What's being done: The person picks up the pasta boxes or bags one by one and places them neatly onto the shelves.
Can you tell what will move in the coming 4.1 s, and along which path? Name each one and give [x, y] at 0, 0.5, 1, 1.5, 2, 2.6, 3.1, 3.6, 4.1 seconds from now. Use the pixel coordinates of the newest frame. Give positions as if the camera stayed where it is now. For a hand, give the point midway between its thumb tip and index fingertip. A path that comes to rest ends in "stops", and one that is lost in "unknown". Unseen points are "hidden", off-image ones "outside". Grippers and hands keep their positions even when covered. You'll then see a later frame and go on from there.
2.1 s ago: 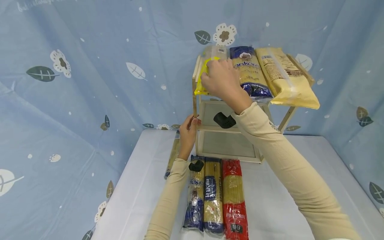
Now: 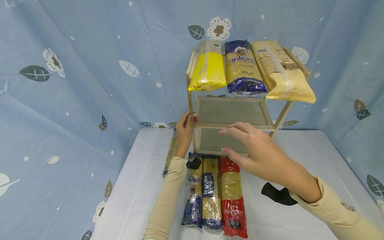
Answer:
right hand: [220, 142] [226, 158] [229, 166] [231, 174] [228, 183] [222, 194] [224, 194] [225, 193] [229, 194]

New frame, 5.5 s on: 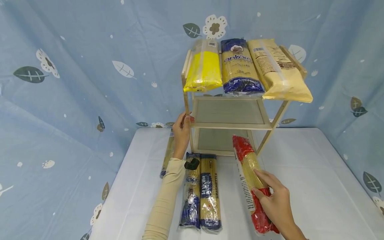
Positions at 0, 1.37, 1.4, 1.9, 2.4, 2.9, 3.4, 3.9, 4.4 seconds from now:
red spaghetti pack: [254, 183] [267, 154] [266, 152] [261, 126] [257, 114] [254, 112] [252, 111] [252, 111] [255, 113]
left hand: [189, 114] [189, 114] [189, 114] [189, 114] [189, 114] [189, 114] [189, 114] [189, 115] [188, 127]
right hand: [254, 181] [268, 151] [268, 149] [260, 122] [260, 109] [252, 109] [246, 112] [251, 116] [294, 94]

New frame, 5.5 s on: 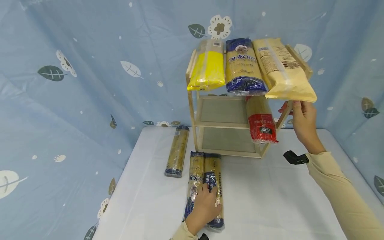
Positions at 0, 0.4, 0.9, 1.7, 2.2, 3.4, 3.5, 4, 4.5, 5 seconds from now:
La Sicilia spaghetti pack with navy label: [213, 189] [215, 188] [215, 188] [215, 190] [217, 185] [221, 159] [222, 154] [227, 132] [229, 117] [237, 110]
left hand: [218, 199] [224, 199] [222, 192] [220, 194] [221, 191] [224, 163] [225, 159] [231, 136] [232, 121] [241, 110]

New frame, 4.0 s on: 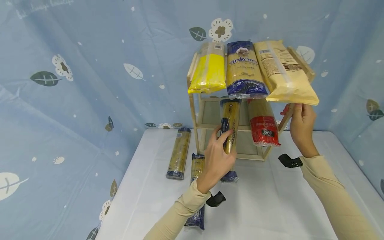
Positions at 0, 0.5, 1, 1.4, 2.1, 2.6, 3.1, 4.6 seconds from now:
La Sicilia spaghetti pack with navy label: [229, 135] [230, 120] [239, 113] [238, 112] [239, 112] [239, 113] stops
left hand: [233, 139] [234, 124] [243, 112] [243, 111] [245, 114] [244, 120] [232, 127] [202, 177]

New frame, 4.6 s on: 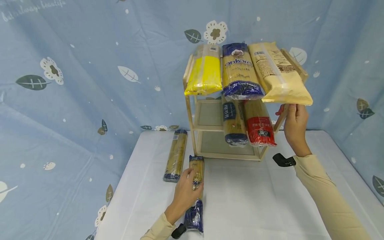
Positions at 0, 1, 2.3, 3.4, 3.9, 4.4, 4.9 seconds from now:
narrow blue Ankara spaghetti pack: [195, 192] [194, 192] [197, 193] [209, 179] [222, 168] [229, 161] [234, 154]
left hand: [200, 178] [202, 193] [199, 194] [212, 179] [224, 167] [232, 157] [238, 151]

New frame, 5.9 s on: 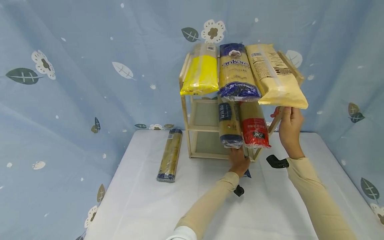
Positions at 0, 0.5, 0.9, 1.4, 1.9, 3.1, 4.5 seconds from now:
left hand: [245, 148] [245, 151] [240, 153] [236, 156] [216, 157] [177, 161] [170, 160]

